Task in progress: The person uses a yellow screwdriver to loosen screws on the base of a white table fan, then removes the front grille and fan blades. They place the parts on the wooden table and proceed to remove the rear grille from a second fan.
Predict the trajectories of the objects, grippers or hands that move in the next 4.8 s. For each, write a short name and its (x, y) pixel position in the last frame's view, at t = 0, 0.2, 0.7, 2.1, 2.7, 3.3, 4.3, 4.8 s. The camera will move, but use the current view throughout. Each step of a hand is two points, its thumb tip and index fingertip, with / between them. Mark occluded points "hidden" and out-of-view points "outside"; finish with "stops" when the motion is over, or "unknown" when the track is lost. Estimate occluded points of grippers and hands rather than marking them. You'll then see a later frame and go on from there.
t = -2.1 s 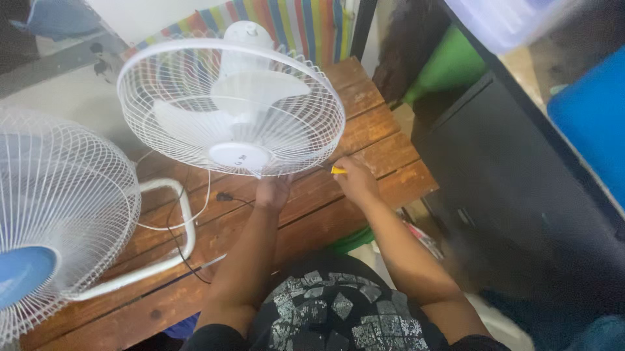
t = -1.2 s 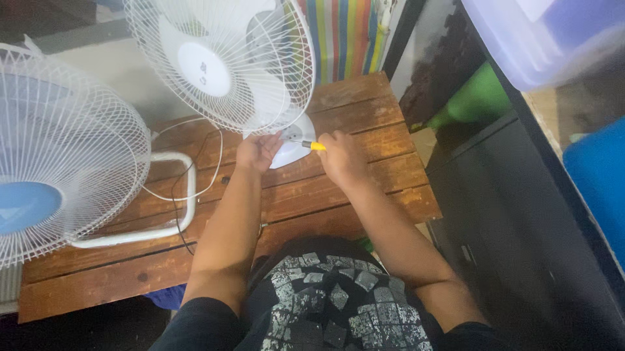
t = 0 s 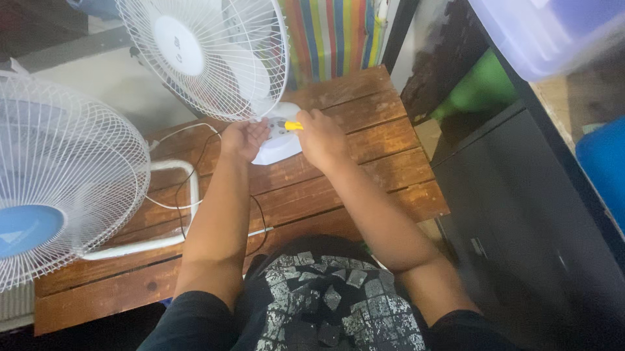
yellow-handled screwdriver: (292, 126) (288, 123) (285, 121) (292, 134) (297, 139) (302, 145) (307, 149) (316, 150)
left hand: (246, 121)/(253, 119) (246, 122)/(253, 119) (245, 122)/(252, 120) (254, 127)/(261, 124) (257, 131)/(267, 125) (260, 133)/(270, 126) (264, 137)/(273, 129) (271, 145)/(272, 132)
right hand: (296, 132)/(302, 122) (295, 131)/(298, 121) (290, 127)/(294, 116) (291, 138)/(301, 136) (297, 141)/(305, 144) (308, 143)/(310, 150) (307, 158)/(313, 150) (318, 157)/(319, 146)

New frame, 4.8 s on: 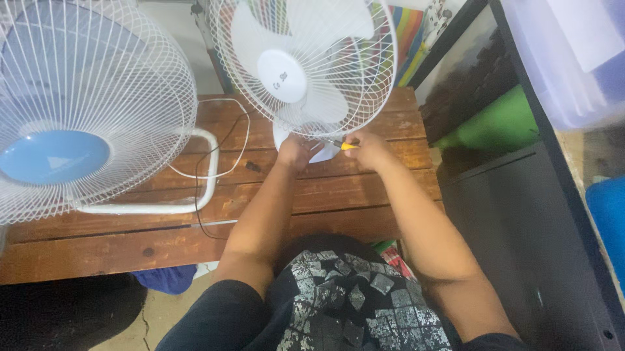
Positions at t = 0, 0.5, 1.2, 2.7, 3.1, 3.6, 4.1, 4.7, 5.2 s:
yellow-handled screwdriver: (347, 146) (345, 155) (344, 145) (303, 113) (295, 96) (295, 90) (297, 90) (293, 94) (297, 116)
left hand: (303, 133)/(305, 121) (306, 136)/(307, 123) (304, 134)/(304, 125) (255, 97)/(270, 96) (245, 84)/(256, 84) (250, 85)/(261, 84) (252, 91)/(263, 87) (257, 88)/(269, 86) (262, 108)/(272, 104)
right hand: (348, 154)/(350, 144) (345, 152)/(348, 154) (345, 153)/(346, 137) (303, 120)/(312, 111) (297, 101)/(304, 95) (297, 94)/(304, 87) (298, 95)/(304, 86) (301, 94)/(304, 90) (307, 117)/(307, 116)

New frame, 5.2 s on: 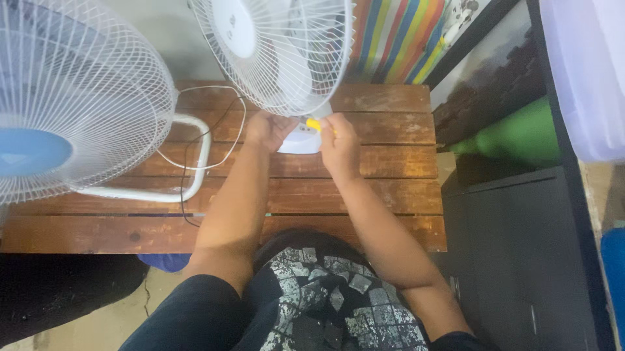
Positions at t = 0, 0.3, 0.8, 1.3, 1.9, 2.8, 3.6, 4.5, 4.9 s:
yellow-handled screwdriver: (312, 124) (321, 136) (326, 141) (328, 148) (327, 151) (331, 156) (331, 164) (329, 164) (334, 165)
left hand: (276, 107)/(286, 104) (281, 114)/(289, 108) (282, 117)/(293, 115) (281, 122)/(295, 119) (285, 127)/(295, 121) (297, 132)/(299, 122) (294, 140)/(296, 130) (292, 143)/(294, 133) (293, 146)/(293, 134)
right hand: (323, 125)/(323, 125) (329, 139)/(332, 132) (332, 147)/(339, 137) (329, 157)/(336, 153) (330, 154)/(332, 154) (340, 161)/(342, 147) (331, 170)/(335, 165) (326, 166)/(329, 153) (331, 172)/(338, 160)

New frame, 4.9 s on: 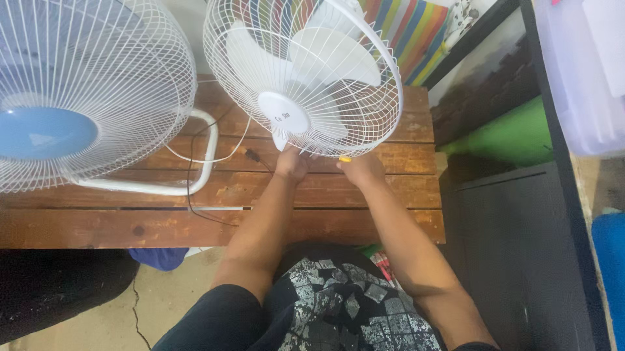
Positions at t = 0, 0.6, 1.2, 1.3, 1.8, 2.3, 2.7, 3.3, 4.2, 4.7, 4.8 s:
yellow-handled screwdriver: (345, 159) (344, 157) (347, 158) (347, 159) (347, 159) (344, 162) (343, 165) (339, 161) (343, 159) (344, 166) (342, 177)
right hand: (342, 166)/(348, 154) (342, 163)/(345, 147) (344, 163)/(346, 150) (348, 159)/(345, 147) (341, 154)/(341, 146) (341, 156)/(341, 145) (337, 171)/(344, 154) (338, 169)/(348, 154) (340, 166)/(350, 154) (342, 168)/(347, 157) (339, 179)/(341, 170)

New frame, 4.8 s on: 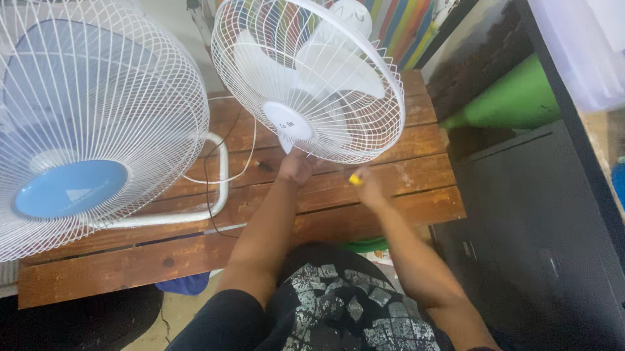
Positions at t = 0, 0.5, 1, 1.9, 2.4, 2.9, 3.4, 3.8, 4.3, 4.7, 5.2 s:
yellow-handled screwdriver: (354, 179) (323, 190) (327, 184) (327, 186) (367, 169) (363, 158) (357, 146) (355, 144) (350, 145) (350, 139) (350, 148)
left hand: (307, 140)/(312, 131) (304, 144)/(308, 136) (302, 141)/(308, 133) (300, 146)/(301, 133) (296, 136)/(308, 126) (295, 129)/(303, 119) (295, 127)/(302, 118) (294, 126)/(301, 118) (295, 127)/(303, 119) (298, 130)/(304, 120) (301, 134)/(309, 125)
right hand: (351, 181)/(352, 172) (326, 189)/(322, 180) (324, 154)/(331, 140) (332, 195)/(333, 182) (372, 176)/(374, 169) (365, 165)/(369, 159) (358, 152)/(361, 145) (358, 149)/(361, 142) (355, 152)/(353, 141) (360, 137)/(359, 123) (360, 142)/(359, 151)

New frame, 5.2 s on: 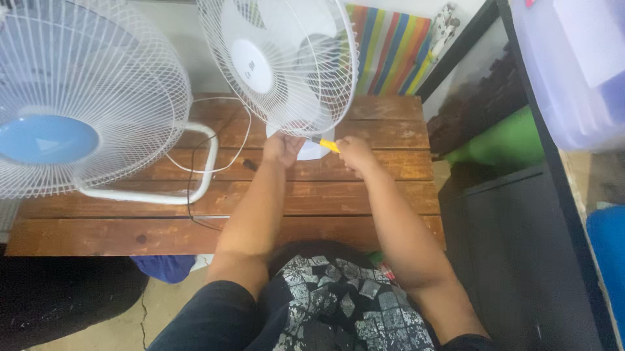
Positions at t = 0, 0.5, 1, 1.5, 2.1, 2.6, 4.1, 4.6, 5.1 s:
yellow-handled screwdriver: (327, 144) (330, 149) (332, 146) (330, 147) (338, 146) (339, 149) (338, 146) (341, 144) (340, 140)
left hand: (285, 127)/(294, 120) (291, 127)/(297, 122) (292, 130)/(295, 123) (295, 130)/(301, 124) (297, 127)/(301, 120) (299, 133)/(308, 128) (298, 129)/(306, 123) (299, 128)/(308, 122) (300, 126)/(313, 125)
right hand: (338, 141)/(337, 150) (333, 154)/(338, 149) (337, 148)/(340, 148) (336, 152)/(338, 155) (342, 149)/(341, 150) (347, 146)/(345, 150) (337, 154)/(346, 147) (345, 148)/(349, 141) (349, 138)/(346, 137)

